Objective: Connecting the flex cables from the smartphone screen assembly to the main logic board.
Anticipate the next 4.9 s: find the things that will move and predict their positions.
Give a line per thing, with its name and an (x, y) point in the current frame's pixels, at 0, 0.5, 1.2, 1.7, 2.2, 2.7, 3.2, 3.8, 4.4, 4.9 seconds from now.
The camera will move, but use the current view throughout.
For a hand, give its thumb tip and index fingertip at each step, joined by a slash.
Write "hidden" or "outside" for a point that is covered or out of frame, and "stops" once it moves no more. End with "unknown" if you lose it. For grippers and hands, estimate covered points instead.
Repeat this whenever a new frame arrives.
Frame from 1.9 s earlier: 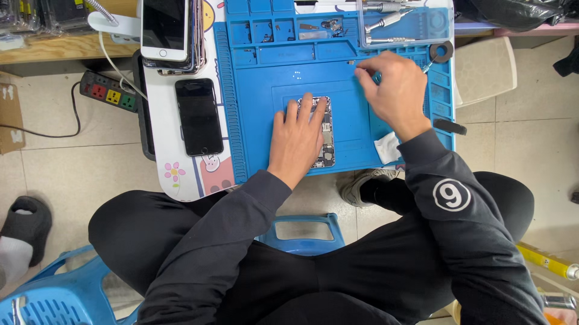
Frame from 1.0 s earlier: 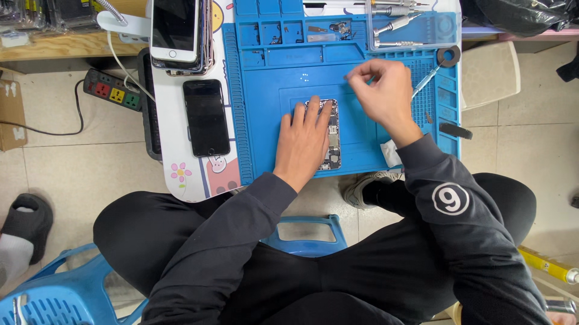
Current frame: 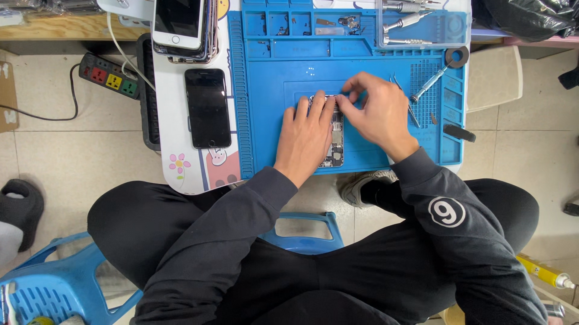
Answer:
blue precision screwdriver: (430, 83) (430, 83) (430, 83) (430, 83) (430, 83) (430, 83) (430, 83) (426, 86) (433, 62) (389, 70)
right hand: (342, 95)/(346, 91) (338, 98)/(342, 98) (339, 97)/(341, 99) (337, 99)/(340, 98) (339, 100)/(341, 98) (342, 98)/(341, 98) (367, 86)/(366, 84) (438, 79)/(424, 76) (434, 68)/(432, 63) (380, 70)/(389, 68)

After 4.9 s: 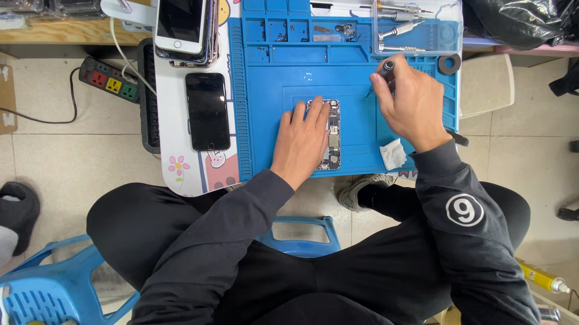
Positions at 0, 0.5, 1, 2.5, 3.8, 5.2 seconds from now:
blue precision screwdriver: (384, 75) (392, 75) (386, 73) (380, 72) (414, 98) (396, 104)
tiny screw: hidden hidden hidden (351, 69) (364, 94) (343, 111)
left hand: (328, 131)/(326, 103) (327, 130)/(327, 106) (327, 131)/(327, 106) (327, 130)/(326, 106) (341, 115)/(338, 111) (339, 112)/(342, 108)
right hand: (375, 76)/(384, 73) (371, 78)/(372, 77) (367, 76)/(365, 71) (363, 72)/(361, 66) (391, 92)/(386, 91) (365, 104)/(363, 105)

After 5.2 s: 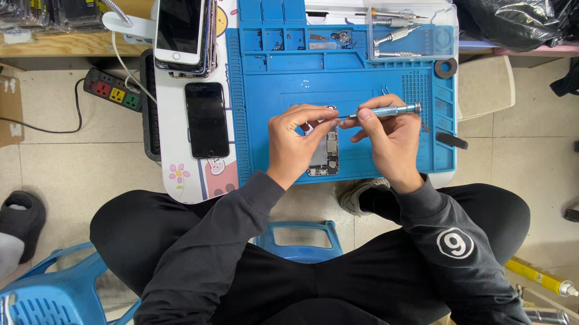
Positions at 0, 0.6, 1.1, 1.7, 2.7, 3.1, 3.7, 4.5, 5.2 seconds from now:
blue precision screwdriver: (385, 112) (384, 112) (385, 111) (386, 110) (385, 111) (385, 104) (353, 93) (348, 95) (346, 95)
left hand: (335, 118)/(337, 115) (336, 119)/(339, 114) (336, 120)/(339, 114) (338, 120)/(335, 103) (338, 121)/(334, 105) (327, 124)/(325, 109) (339, 142)/(324, 115) stops
right hand: (360, 110)/(358, 111) (359, 112)/(358, 112) (360, 111)/(359, 111) (361, 108)/(360, 110) (359, 110)/(360, 112) (369, 98)/(363, 104) (340, 91)/(343, 99) (333, 92)/(338, 98) (332, 93)/(337, 98)

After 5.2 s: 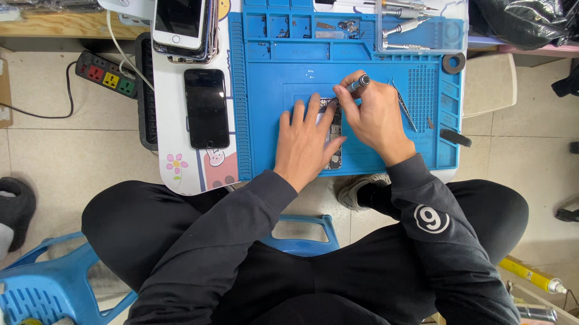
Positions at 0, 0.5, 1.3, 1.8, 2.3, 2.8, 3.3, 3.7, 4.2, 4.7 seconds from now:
blue precision screwdriver: (353, 88) (351, 88) (382, 83) (381, 84) (382, 84) (382, 84) (381, 85) (384, 84) (357, 83) (352, 86)
left hand: (344, 138)/(333, 107) (343, 139)/(333, 107) (333, 110)/(335, 101) (334, 112)/(340, 106) (335, 113)/(339, 107) (335, 112)/(337, 108) (335, 112)/(337, 108) (340, 127)/(327, 109) (342, 138)/(330, 110) (343, 138)/(330, 109)
right hand: (339, 85)/(344, 90) (337, 86)/(343, 90) (376, 76)/(363, 91) (376, 75)/(365, 90) (375, 76)/(363, 92) (374, 76)/(363, 89) (374, 76)/(364, 90) (374, 75)/(367, 88) (340, 79)/(345, 87) (336, 82)/(341, 89)

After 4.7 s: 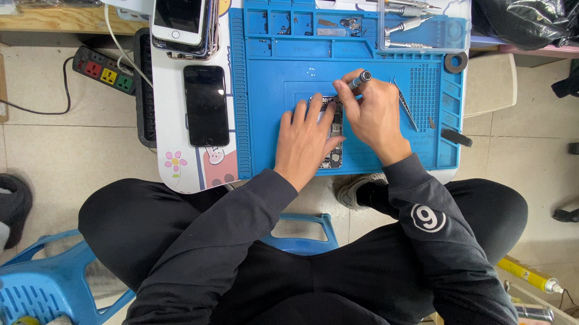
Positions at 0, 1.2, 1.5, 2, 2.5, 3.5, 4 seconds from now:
right hand: (338, 80)/(343, 88) (335, 83)/(341, 89) (336, 82)/(341, 89) (336, 81)/(340, 88) (334, 81)/(338, 86) (352, 76)/(346, 71) (347, 79)/(347, 79)

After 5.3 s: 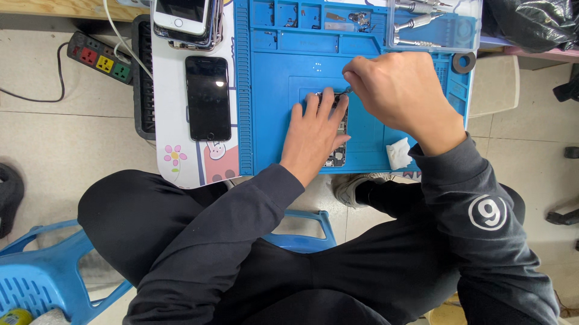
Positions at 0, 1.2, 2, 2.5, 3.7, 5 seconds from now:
blue precision screwdriver: (348, 89) (348, 89) hidden hidden hidden (388, 81)
right hand: (351, 69)/(361, 78) (351, 67)/(355, 73) (352, 74)/(350, 69) (350, 81)/(350, 73) (343, 86)/(347, 77) (384, 71)/(383, 75)

